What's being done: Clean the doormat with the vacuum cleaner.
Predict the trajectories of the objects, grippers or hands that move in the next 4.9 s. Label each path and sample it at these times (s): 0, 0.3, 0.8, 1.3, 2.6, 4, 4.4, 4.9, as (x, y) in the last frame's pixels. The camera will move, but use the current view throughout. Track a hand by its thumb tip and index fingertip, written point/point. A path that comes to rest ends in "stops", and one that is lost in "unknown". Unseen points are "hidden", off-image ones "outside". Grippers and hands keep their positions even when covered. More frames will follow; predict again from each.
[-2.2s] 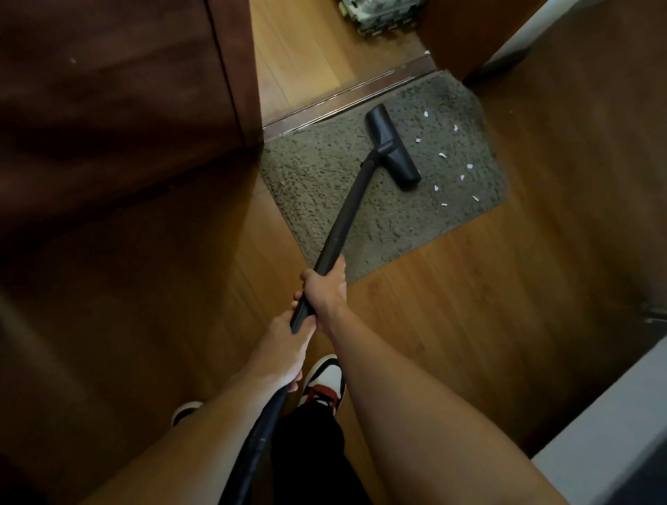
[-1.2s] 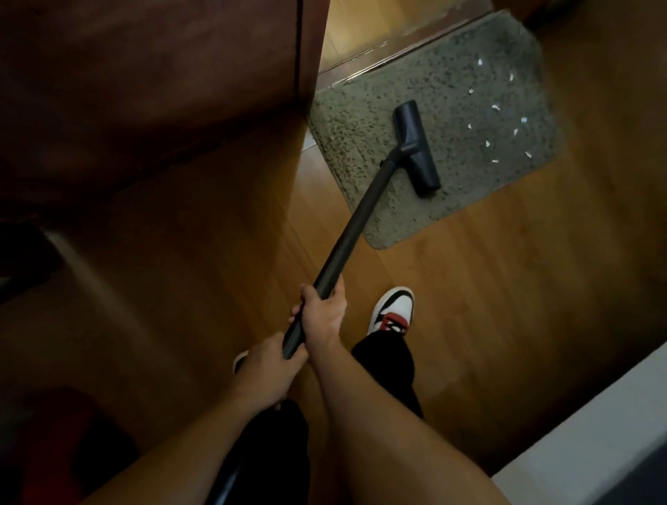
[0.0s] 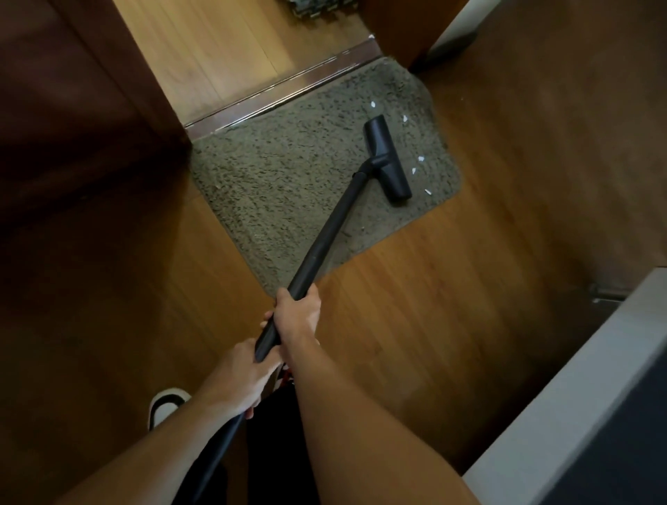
black vacuum cleaner wand with floor nozzle: (320, 248) (270, 264) (245, 262) (294, 216) (246, 242) (348, 187) (358, 194) (318, 202)
left hand: (282, 347)/(268, 373) (220, 379)/(205, 409) (189, 380)/(181, 405) (257, 311)/(244, 336) (200, 347)/(188, 378) (331, 260)/(325, 285) (345, 263)/(339, 288) (300, 294)/(294, 316)
right hand: (282, 294)/(294, 287) (226, 317)/(249, 306) (201, 317)/(224, 306) (254, 264)/(267, 258) (207, 289)/(219, 285) (316, 221)/(325, 219) (330, 226)/(336, 224) (287, 245)/(297, 240)

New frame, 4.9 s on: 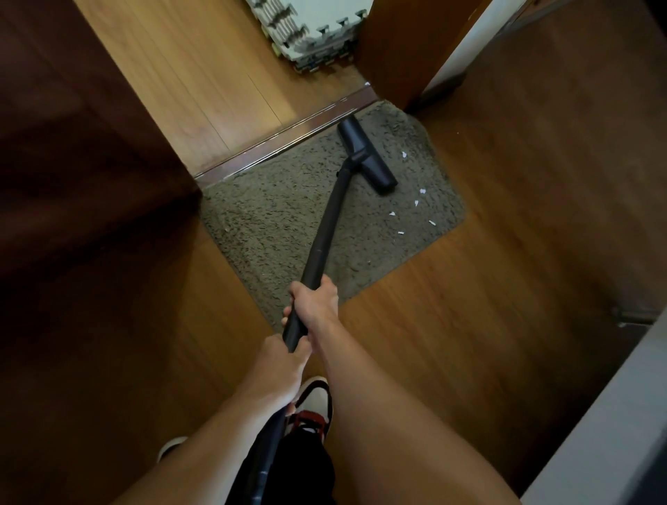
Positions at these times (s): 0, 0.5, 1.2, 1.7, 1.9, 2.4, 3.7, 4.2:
black vacuum cleaner wand with floor nozzle: (321, 245) (298, 269) (365, 241) (368, 245) (350, 259) (302, 294) (383, 236) (372, 239)
left hand: (306, 339)/(300, 362) (266, 378)/(260, 407) (342, 317)/(331, 340) (346, 321)/(337, 347) (327, 345)/(319, 370) (266, 401)/(259, 430) (383, 312)/(374, 334) (368, 311)/(358, 332)
right hand: (292, 287)/(302, 282) (262, 321)/(274, 313) (333, 274)/(339, 272) (335, 279)/(341, 276) (315, 297)/(324, 292) (264, 339)/(277, 331) (359, 275)/(365, 271) (348, 272)/(355, 269)

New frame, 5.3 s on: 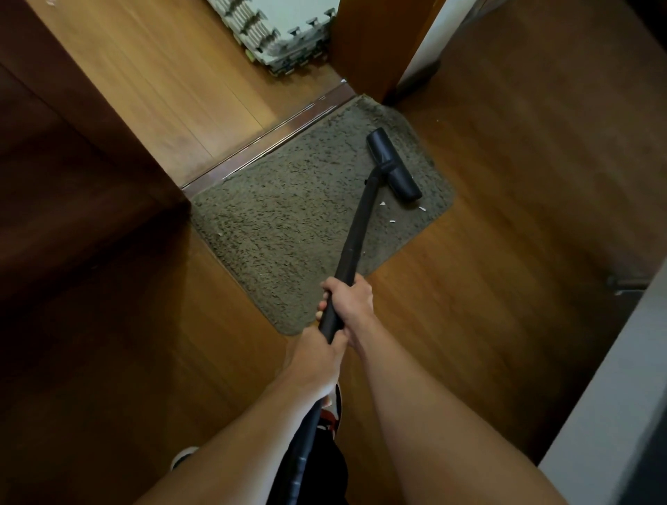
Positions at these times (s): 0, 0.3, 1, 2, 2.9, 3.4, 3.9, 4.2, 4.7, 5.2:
black vacuum cleaner wand with floor nozzle: (352, 248) (368, 231) (366, 238) (304, 317) (392, 261) (360, 261) (291, 316) (281, 325) (354, 289) (393, 258)
left hand: (340, 330)/(332, 356) (358, 305)/(350, 332) (359, 314)/(351, 342) (270, 420)/(259, 450) (375, 334)/(364, 357) (343, 345)/(334, 372) (248, 426)/(236, 464) (233, 430)/(221, 465) (322, 378)/(308, 402) (371, 334)/(355, 360)
right hand: (324, 288)/(332, 282) (339, 267)/(349, 263) (338, 277)/(346, 271) (266, 359)/(280, 351) (359, 293)/(366, 289) (325, 300)/(335, 294) (248, 364)/(265, 355) (239, 368)/(254, 360) (315, 328)/(324, 325) (358, 296)/(365, 292)

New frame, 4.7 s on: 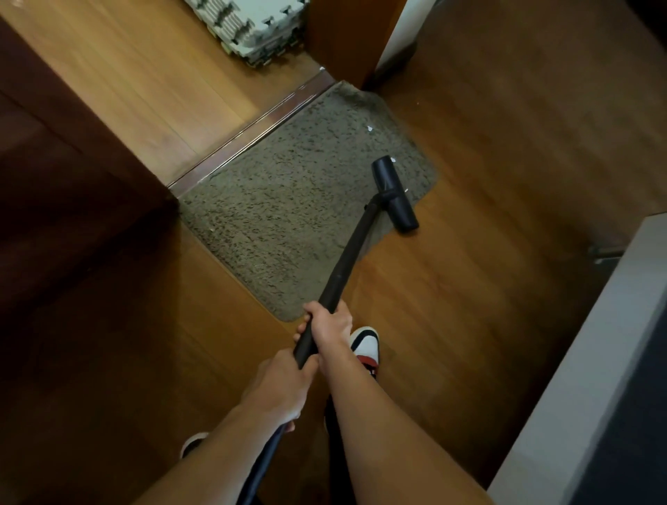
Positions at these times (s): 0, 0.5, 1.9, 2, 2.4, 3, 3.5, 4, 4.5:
black vacuum cleaner wand with floor nozzle: (341, 273) (376, 241) (335, 215) (344, 209) (361, 206) (335, 241) (344, 243) (370, 211) (332, 226)
left hand: (315, 356)/(303, 379) (359, 313)/(345, 338) (329, 287)/(325, 315) (341, 277)/(337, 306) (363, 279)/(357, 310) (329, 320)/(323, 349) (340, 321)/(334, 350) (369, 276)/(359, 304) (329, 304)/(326, 333)
right hand: (306, 312)/(315, 308) (346, 279)/(352, 275) (311, 254)/(319, 249) (321, 247)/(329, 242) (341, 249)/(347, 243) (310, 282)/(319, 276) (321, 285)/(329, 277) (347, 247)/(354, 243) (309, 270)/(317, 263)

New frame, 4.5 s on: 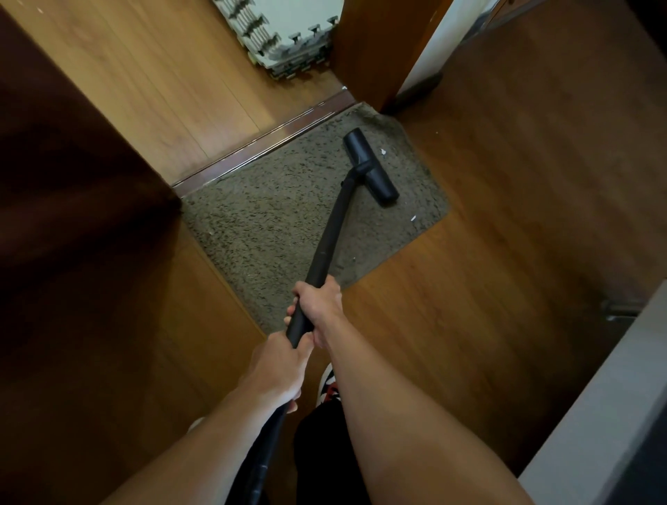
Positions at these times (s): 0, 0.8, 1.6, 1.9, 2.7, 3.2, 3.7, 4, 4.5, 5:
black vacuum cleaner wand with floor nozzle: (325, 250) (347, 244) (347, 246) (318, 274) (357, 247) (409, 231) (391, 244) (372, 271) (327, 296) (331, 339)
left hand: (309, 332)/(300, 363) (341, 315)/(331, 345) (336, 327)/(332, 357) (303, 361)/(299, 392) (358, 326)/(356, 353) (437, 303)/(438, 323) (409, 319)/(410, 342) (382, 350)/(384, 375) (325, 391)/(327, 417) (302, 445)/(289, 470)
right hand: (296, 291)/(306, 285) (322, 279)/(332, 273) (320, 287)/(330, 281) (289, 314)/(303, 306) (336, 285)/(343, 275) (399, 270)/(400, 254) (377, 281)/(380, 269) (355, 304)/(360, 293) (308, 334)/(316, 317) (296, 377)/(312, 358)

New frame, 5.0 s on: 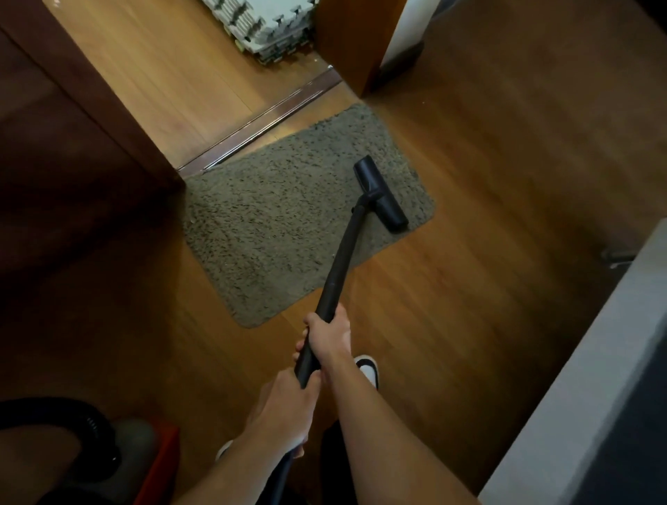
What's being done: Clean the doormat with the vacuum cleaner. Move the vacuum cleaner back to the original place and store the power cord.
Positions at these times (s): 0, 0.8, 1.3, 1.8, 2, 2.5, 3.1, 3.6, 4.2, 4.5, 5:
black vacuum cleaner wand with floor nozzle: (336, 280) (374, 269) (289, 339) (298, 333) (342, 313) (398, 275) (302, 341) (228, 354) (194, 389) (166, 413) outside
left hand: (317, 370)/(307, 395) (364, 348)/(355, 379) (256, 440)/(244, 468) (271, 431)/(259, 457) (326, 403)/(314, 429) (393, 351)/(381, 380) (268, 451)/(255, 477) (199, 481)/outside outside outside outside
right hand: (307, 320)/(320, 304) (346, 304)/(357, 294) (258, 372)/(274, 361) (270, 365)/(283, 356) (315, 343)/(325, 336) (373, 303)/(381, 298) (266, 383)/(284, 371) (203, 396)/(224, 376) (179, 418)/(202, 340) outside outside

